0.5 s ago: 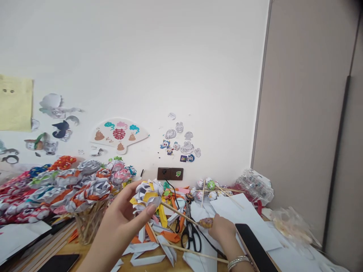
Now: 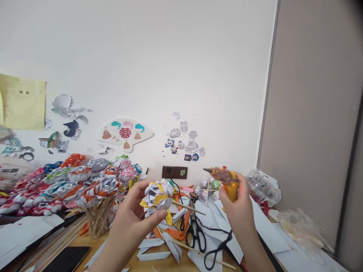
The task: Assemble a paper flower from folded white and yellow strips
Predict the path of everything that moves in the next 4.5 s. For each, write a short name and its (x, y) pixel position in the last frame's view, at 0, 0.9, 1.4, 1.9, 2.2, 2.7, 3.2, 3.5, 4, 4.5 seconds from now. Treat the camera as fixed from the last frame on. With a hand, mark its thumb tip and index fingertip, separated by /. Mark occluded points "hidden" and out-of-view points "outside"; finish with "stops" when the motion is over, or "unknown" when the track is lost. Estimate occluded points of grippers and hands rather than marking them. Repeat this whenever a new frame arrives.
white and yellow paper flower on a stick: (158, 198) (158, 214) (157, 214) (157, 214) (157, 214) stops
yellow hot glue gun: (226, 178) (218, 201) (220, 203) (221, 203) stops
left hand: (166, 202)/(159, 184) (177, 224)/(155, 196) (173, 223)/(155, 198) (173, 224)/(158, 199) (172, 223)/(157, 199) (170, 220)/(155, 199) stops
right hand: (221, 186)/(230, 174) (212, 199)/(225, 184) (213, 199)/(228, 186) stops

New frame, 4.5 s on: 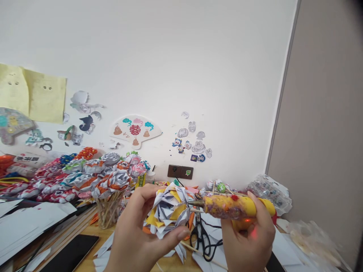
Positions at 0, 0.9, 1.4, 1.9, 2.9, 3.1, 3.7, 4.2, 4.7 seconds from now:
white and yellow paper flower on a stick: (170, 209) (168, 210) (166, 209) (171, 199) (190, 208) stops
yellow hot glue gun: (236, 208) (235, 210) (223, 192) (223, 218) hidden hidden hidden hidden hidden
left hand: (184, 216)/(171, 196) (180, 215)/(166, 194) (183, 223)/(166, 196) (165, 199)/(178, 202) (185, 211)/(192, 197) (185, 207)/(187, 192) (189, 208)/(191, 193) (190, 212)/(192, 194) (191, 211)/(191, 195)
right hand: (226, 204)/(244, 191) (223, 206)/(238, 197) (220, 194)/(231, 181) (229, 224)/(221, 210) (203, 218)/(199, 204) (201, 216)/(200, 205) (204, 218)/(200, 207) (206, 217)/(202, 209) (204, 218)/(202, 212)

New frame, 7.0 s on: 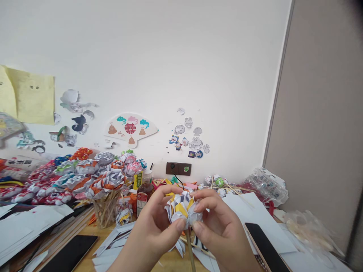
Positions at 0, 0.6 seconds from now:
left hand: (188, 217)/(184, 194) (188, 224)/(185, 196)
right hand: (190, 225)/(196, 215) (193, 231)/(198, 198)

